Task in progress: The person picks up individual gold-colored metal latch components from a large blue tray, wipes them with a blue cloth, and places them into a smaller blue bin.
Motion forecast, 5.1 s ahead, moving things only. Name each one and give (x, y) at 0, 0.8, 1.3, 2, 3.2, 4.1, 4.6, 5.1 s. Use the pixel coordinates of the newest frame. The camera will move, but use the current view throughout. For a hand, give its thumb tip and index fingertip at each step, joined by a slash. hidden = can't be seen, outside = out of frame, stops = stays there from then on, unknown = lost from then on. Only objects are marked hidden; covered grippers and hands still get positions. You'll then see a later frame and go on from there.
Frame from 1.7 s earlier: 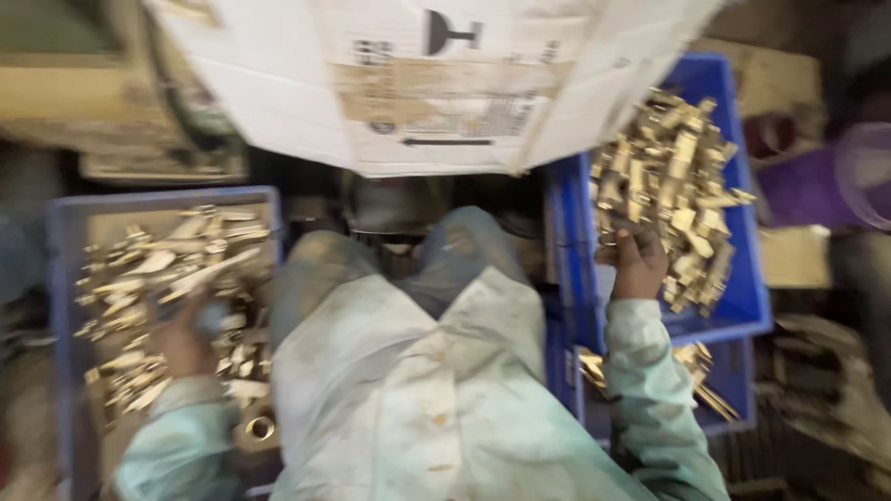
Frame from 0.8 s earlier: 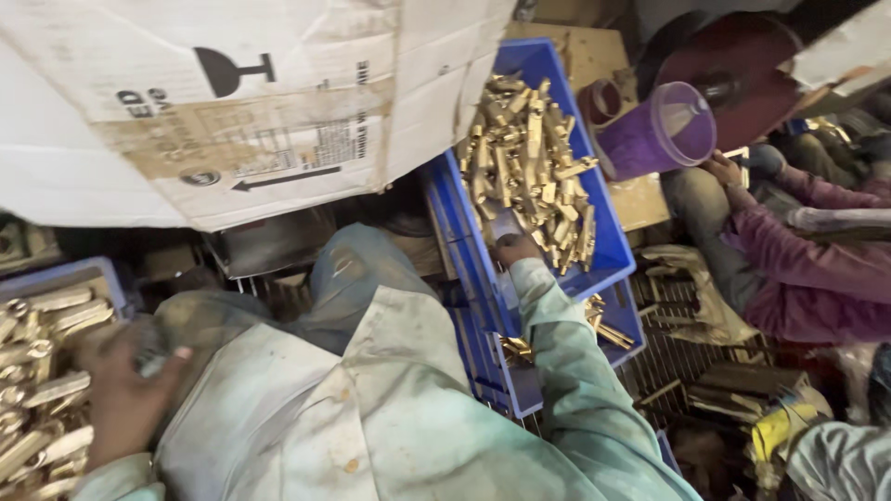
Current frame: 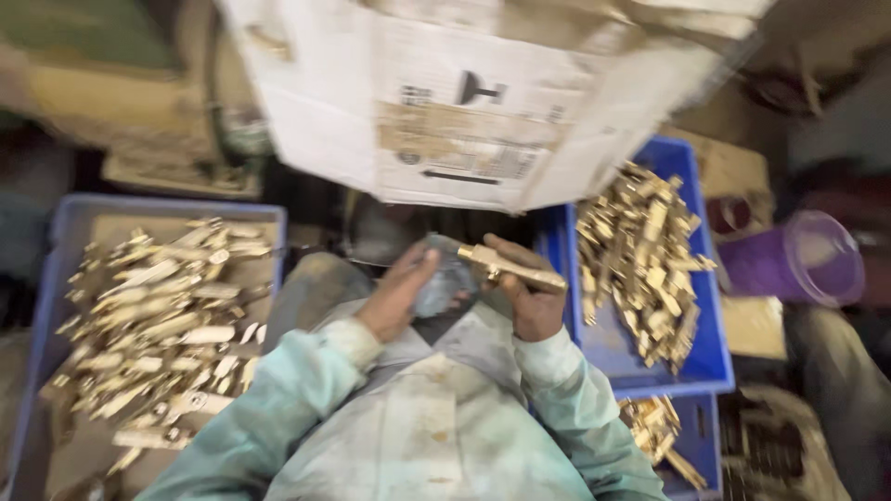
blue cloth: (443, 283) (382, 259) (386, 252) (371, 253) (390, 253) (377, 277) (380, 266) (391, 251)
gold metal latch handle: (512, 269) (417, 245) (410, 234) (390, 234) (409, 237) (419, 259) (416, 255) (411, 235)
left hand: (434, 254)/(454, 253) (374, 224)/(392, 234) (371, 219)/(390, 232) (354, 223)/(366, 230) (370, 223)/(388, 233) (362, 256)/(378, 239) (377, 227)/(392, 232) (373, 217)/(397, 236)
right hand: (502, 277)/(498, 243) (434, 262)/(433, 270) (417, 241)/(421, 255) (396, 239)/(399, 251) (415, 240)/(415, 257) (455, 275)/(456, 245) (455, 273)/(439, 284) (421, 242)/(425, 257)

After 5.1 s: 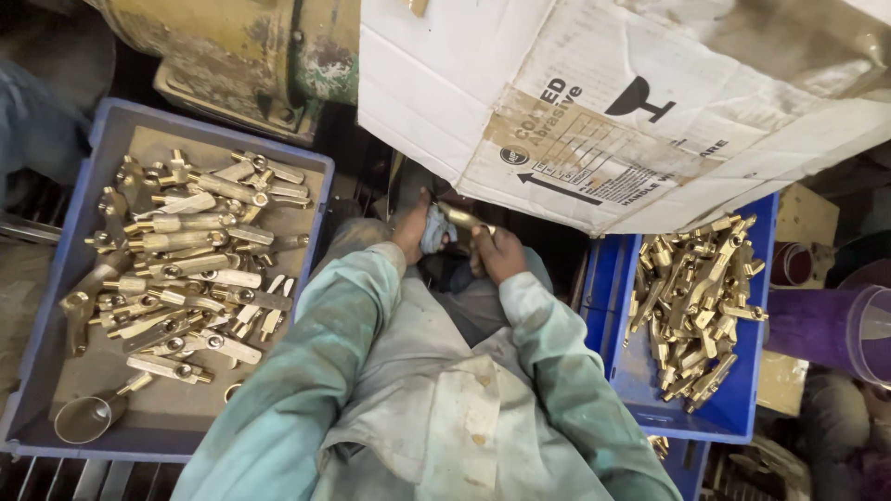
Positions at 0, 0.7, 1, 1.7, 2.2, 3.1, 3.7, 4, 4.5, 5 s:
blue cloth: (437, 230) (419, 222) (415, 223) (432, 226) (437, 228) (402, 284) (179, 310) (178, 312) (404, 266) (483, 277)
gold metal latch handle: (464, 218) (443, 209) (434, 209) (450, 213) (464, 218) (453, 262) (192, 269) hidden hidden hidden
gold metal latch handle: hidden hidden hidden hidden hidden hidden hidden (639, 315) (662, 306) (521, 277)
left hand: (426, 190)/(446, 215) (406, 189)/(418, 198) (400, 196)/(413, 201) (420, 194)/(435, 207) (422, 187)/(449, 211) (407, 263)/(414, 247) (194, 264)/(193, 255) (181, 267)/(170, 260) (403, 255)/(406, 232) (496, 246)/(504, 242)
right hand: (476, 229)/(475, 245) (450, 213)/(448, 227) (444, 213)/(444, 226) (462, 218)/(458, 233) (473, 221)/(468, 238) (508, 290)/(500, 264) (669, 327)/(668, 324) (611, 317)/(624, 324) (653, 323)/(650, 316) (521, 297)/(533, 285)

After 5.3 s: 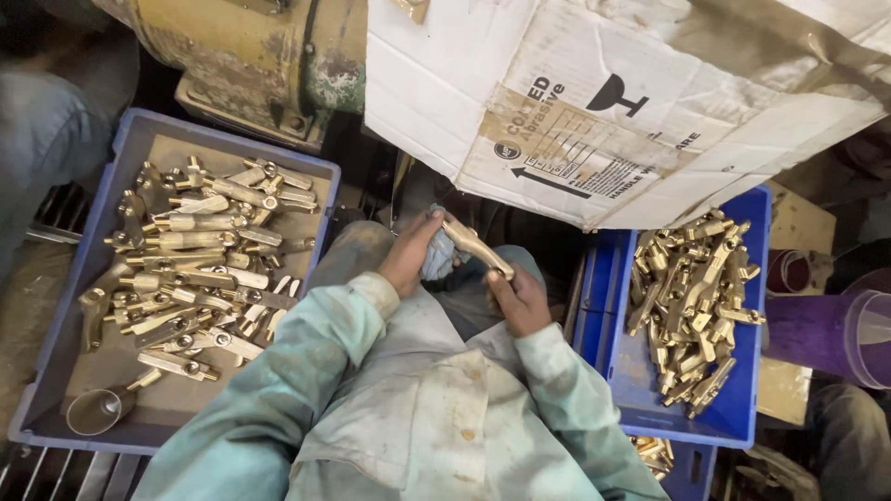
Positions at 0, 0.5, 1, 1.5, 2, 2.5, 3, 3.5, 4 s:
blue cloth: (439, 255) (432, 233) (425, 229) (414, 227) (421, 228) (437, 232) (439, 240) (444, 264) (448, 266)
gold metal latch handle: (475, 245) (456, 222) (448, 218) (435, 216) (441, 217) (458, 222) (466, 227) (490, 254) (489, 276)
left hand: (436, 213)/(450, 223) (418, 196)/(436, 215) (413, 198)/(425, 209) (399, 200)/(413, 208) (404, 199)/(419, 208) (422, 198)/(438, 212) (426, 199)/(447, 215) (437, 239)/(450, 224) (444, 229)/(466, 226)
right hand: (492, 274)/(489, 283) (467, 230)/(463, 242) (454, 225)/(451, 240) (443, 219)/(440, 229) (447, 221)/(444, 236) (463, 227)/(458, 244) (480, 243)/(476, 249) (522, 289)/(526, 252) (509, 327)/(520, 289)

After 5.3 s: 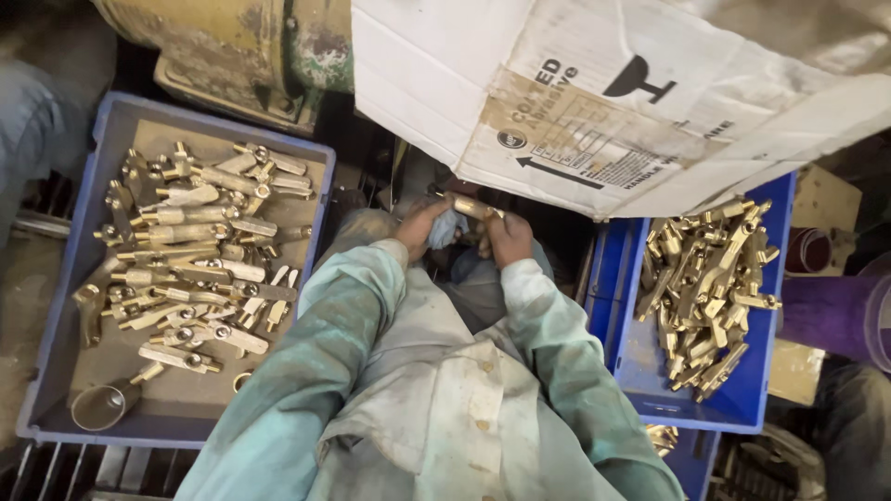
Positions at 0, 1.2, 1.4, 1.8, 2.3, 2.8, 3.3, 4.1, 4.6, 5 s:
blue cloth: (445, 228) (443, 225) (440, 219) (434, 218) (420, 216) (423, 216) (442, 218) (458, 252) (450, 297) (288, 273)
gold metal latch handle: (472, 207) (476, 215) (469, 204) (459, 204) (443, 200) (443, 200) (467, 205) (508, 227) (506, 267) (316, 233)
left hand: (450, 198)/(459, 203) (436, 186)/(454, 205) (429, 180)/(447, 199) (423, 181)/(438, 198) (405, 182)/(421, 193) (407, 184)/(420, 195) (428, 183)/(442, 197) (446, 221)/(460, 213) (445, 279)/(450, 251) (270, 240)/(271, 224)
right hand: (489, 214)/(481, 227) (487, 225)/(483, 237) (478, 213)/(474, 228) (467, 211)/(462, 226) (452, 206)/(448, 224) (451, 206)/(451, 222) (473, 210)/(468, 228) (535, 243)/(531, 229) (544, 280)/(530, 248) (576, 280)/(570, 270)

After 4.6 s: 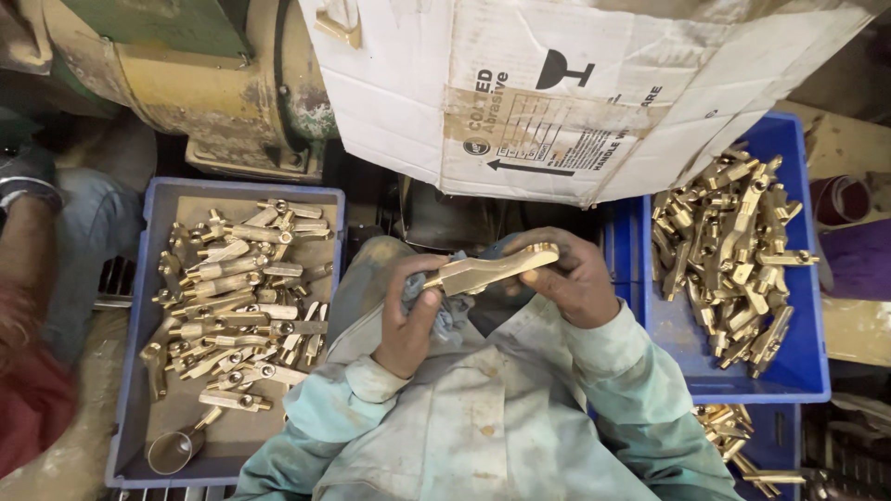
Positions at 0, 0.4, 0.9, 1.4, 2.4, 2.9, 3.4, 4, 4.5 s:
blue cloth: (443, 306) (311, 311) (203, 353) (361, 274) (444, 255) (447, 240) (437, 237) (429, 240) (436, 237)
gold metal latch handle: (490, 270) (332, 272) hidden hidden hidden hidden hidden hidden hidden
gold metal latch handle: hidden hidden (685, 263) (714, 277) (484, 245) (470, 224) (458, 221) (445, 221) (454, 219)
left hand: (434, 289)/(438, 263) (291, 284)/(291, 269) (188, 321)/(175, 316) (374, 279)/(366, 255) (438, 220)/(455, 226) (433, 205)/(450, 223) (425, 210)/(436, 218) (410, 213)/(426, 223) (420, 210)/(431, 217)
right hand: (526, 276)/(511, 249) (581, 276)/(575, 268) (667, 274)/(689, 277) (708, 279)/(713, 273) (508, 269)/(506, 274) (483, 231)/(485, 248) (469, 227)/(469, 243) (457, 222)/(457, 238) (465, 223)/(466, 237)

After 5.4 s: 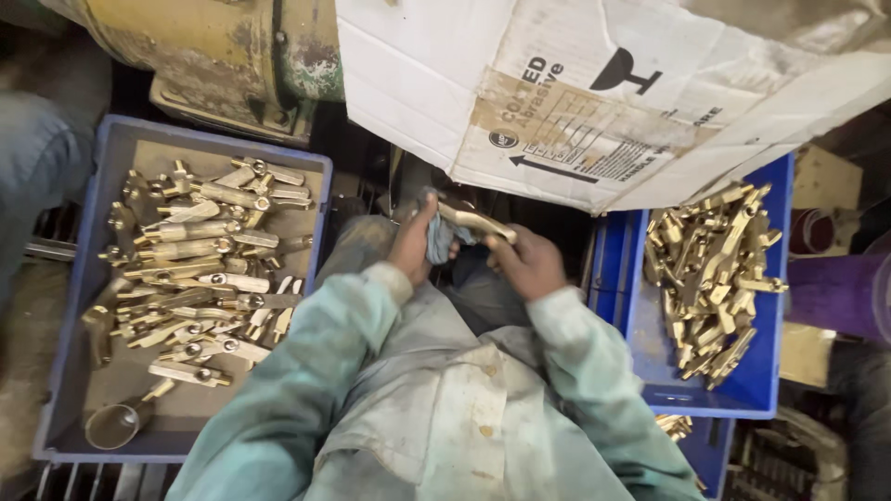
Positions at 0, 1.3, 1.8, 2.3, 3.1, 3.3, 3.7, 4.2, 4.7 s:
blue cloth: (443, 237) (412, 237) (406, 224) (427, 236) (436, 254) (435, 245) (440, 229) (422, 223) (419, 229)
gold metal latch handle: (475, 221) (444, 216) (429, 205) (461, 216) (476, 246) (469, 233) (466, 215) (445, 208) (437, 211)
left hand: (431, 196)/(451, 212) (416, 208)/(410, 201) (406, 194)/(397, 189) (430, 206)/(422, 194) (437, 216)/(449, 217) (430, 205)/(447, 217) (428, 194)/(444, 203) (408, 190)/(423, 199) (401, 196)/(414, 207)
right hand: (493, 242)/(492, 244) (468, 223)/(463, 237) (450, 208)/(448, 225) (489, 235)/(491, 219) (494, 272)/(494, 274) (483, 253)/(482, 251) (475, 226)/(476, 241) (454, 215)/(454, 230) (445, 216)/(450, 229)

